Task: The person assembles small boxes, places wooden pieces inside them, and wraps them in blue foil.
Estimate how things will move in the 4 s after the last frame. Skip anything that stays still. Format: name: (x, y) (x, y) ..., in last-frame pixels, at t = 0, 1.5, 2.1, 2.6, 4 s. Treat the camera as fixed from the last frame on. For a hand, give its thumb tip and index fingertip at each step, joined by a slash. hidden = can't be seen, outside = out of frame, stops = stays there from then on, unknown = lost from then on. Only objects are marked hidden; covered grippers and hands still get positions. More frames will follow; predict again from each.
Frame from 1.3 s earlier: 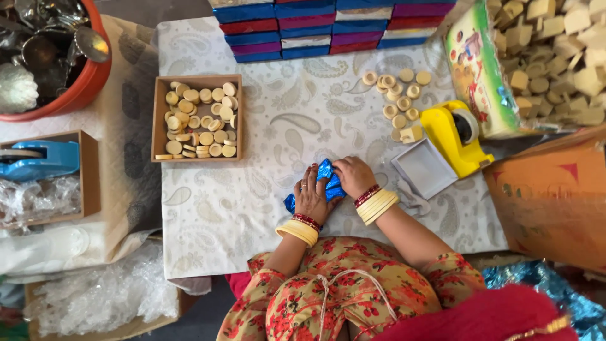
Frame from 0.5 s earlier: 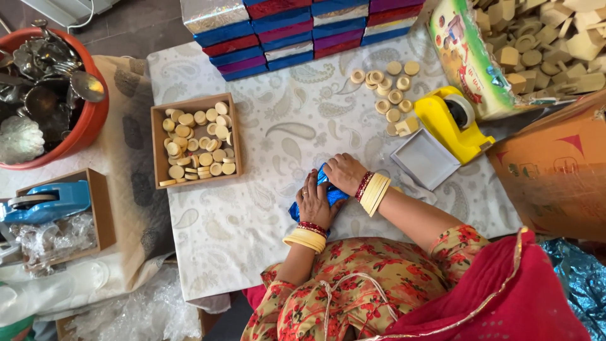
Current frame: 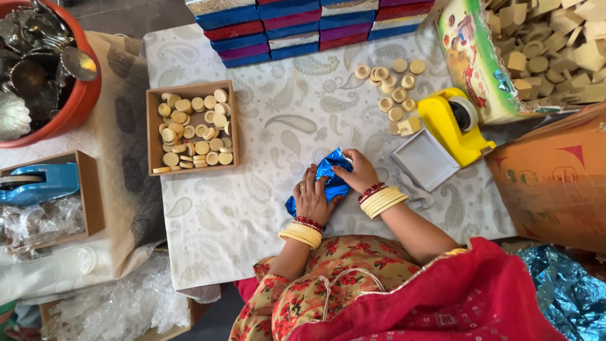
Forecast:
small box in blue foil: (322, 181) (328, 199) (332, 175) (326, 180) (320, 181)
left hand: (341, 198)/(324, 177) (339, 181)/(313, 162) (327, 172)/(304, 144) (335, 182)/(309, 150) (328, 187)/(303, 158)
right hand: (337, 166)/(345, 153) (341, 192)/(342, 169) (358, 175)/(372, 145) (329, 167)/(331, 169) (326, 176)/(323, 166)

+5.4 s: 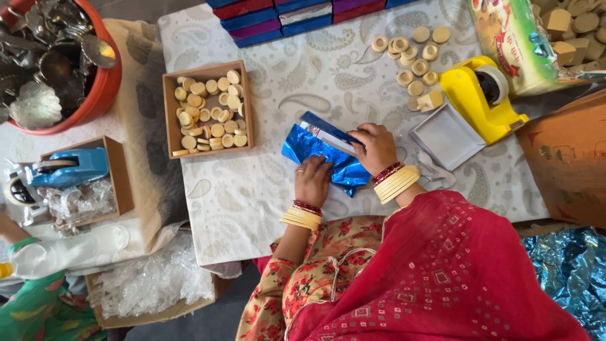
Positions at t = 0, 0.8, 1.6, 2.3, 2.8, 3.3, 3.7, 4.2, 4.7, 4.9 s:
small box in blue foil: (327, 153) (335, 148) (345, 148) (335, 152) (335, 153) (334, 153) (334, 147) (319, 149) (319, 152) (326, 148)
left hand: (325, 170)/(327, 163) (342, 158)/(339, 145) (317, 121)/(331, 110) (318, 175)/(319, 166) (344, 179)/(337, 153) (342, 176)/(334, 151) (340, 172)/(329, 147) (313, 164)/(304, 144) (305, 164)/(304, 146) (327, 170)/(315, 143)
right hand: (353, 142)/(349, 132) (349, 150)/(347, 146) (351, 160)/(345, 150) (351, 166)/(342, 157) (355, 161)/(349, 156) (370, 155)/(370, 142) (373, 157)/(373, 149) (346, 162)/(345, 130) (344, 158)/(337, 138) (352, 152)/(352, 145)

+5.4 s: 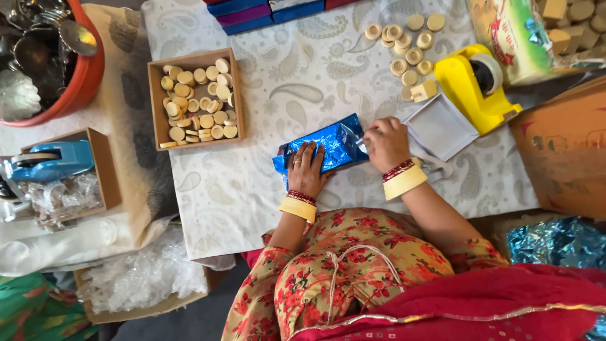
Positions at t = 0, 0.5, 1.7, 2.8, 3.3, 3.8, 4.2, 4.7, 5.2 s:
small box in blue foil: (322, 149) (324, 150) (319, 149) (329, 142) (330, 146) (318, 154) (346, 149) (325, 149) (319, 143)
left hand: (333, 174)/(322, 146) (333, 175)/(322, 148) (328, 166)/(319, 147) (326, 150)/(322, 137) (325, 161)/(322, 154) (314, 162)/(314, 155) (336, 156)/(340, 149) (321, 149)/(322, 145) (335, 168)/(324, 148)
right hand: (369, 142)/(365, 141) (336, 173)/(328, 149) (508, 99)/(516, 93) (521, 102)/(546, 88) (531, 88)/(546, 94) (430, 112)/(434, 99) (380, 142)/(382, 125) (334, 168)/(329, 149) (344, 141)/(337, 126)

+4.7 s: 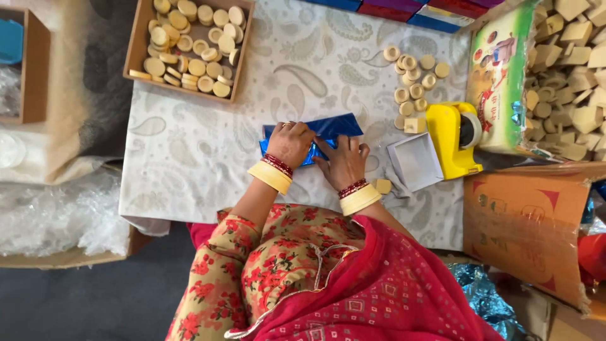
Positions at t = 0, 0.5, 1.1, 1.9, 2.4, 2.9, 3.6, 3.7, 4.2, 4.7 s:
small box in blue foil: (312, 139) (308, 131) (310, 127) (304, 131) (308, 129) (305, 129) (319, 124) (319, 127) (337, 118) (344, 114)
left hand: (309, 138)/(311, 134) (314, 160)/(310, 138) (306, 147)/(311, 133) (305, 149)/(312, 127) (304, 148)/(312, 126) (301, 150)/(309, 127) (302, 129)/(295, 115) (304, 134)/(297, 117) (311, 148)/(302, 123) (318, 146)/(299, 134)
right hand: (315, 160)/(317, 141) (334, 138)/(333, 122) (326, 127)/(329, 103) (331, 129)/(338, 110) (330, 148)/(328, 117) (340, 154)/(340, 126) (335, 136)/(332, 137) (337, 134)/(333, 134) (355, 126)/(352, 117) (362, 123)/(358, 111)

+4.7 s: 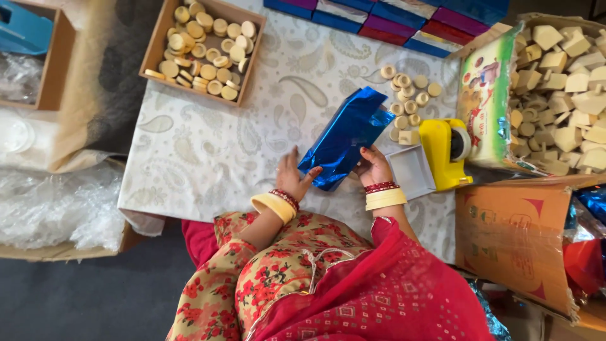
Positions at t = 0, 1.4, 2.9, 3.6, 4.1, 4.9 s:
small box in blue foil: (346, 138) (329, 165) (329, 163) stops
left hand: (319, 168)/(301, 155) (324, 160)/(322, 135) (324, 162)/(313, 138) (327, 154)/(318, 146) (330, 153)/(324, 138) (305, 143)/(310, 133)
right hand: (363, 148)/(359, 137) (344, 159)/(343, 143) (342, 158)/(342, 148) (377, 146)/(350, 138) (339, 156)/(338, 140) (338, 154)/(339, 145)

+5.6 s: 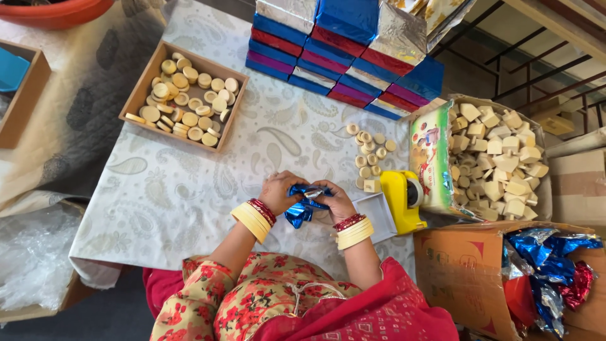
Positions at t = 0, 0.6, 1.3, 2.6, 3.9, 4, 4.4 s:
left hand: (300, 199)/(306, 183) (299, 199)/(304, 188) (298, 197)/(300, 186) (299, 208)/(301, 199) stops
right hand: (314, 198)/(312, 186) (341, 197)/(338, 178) (317, 199)/(317, 188) (319, 204)/(319, 201) (320, 209)/(323, 206) (316, 210)/(322, 205) (313, 208)/(320, 205)

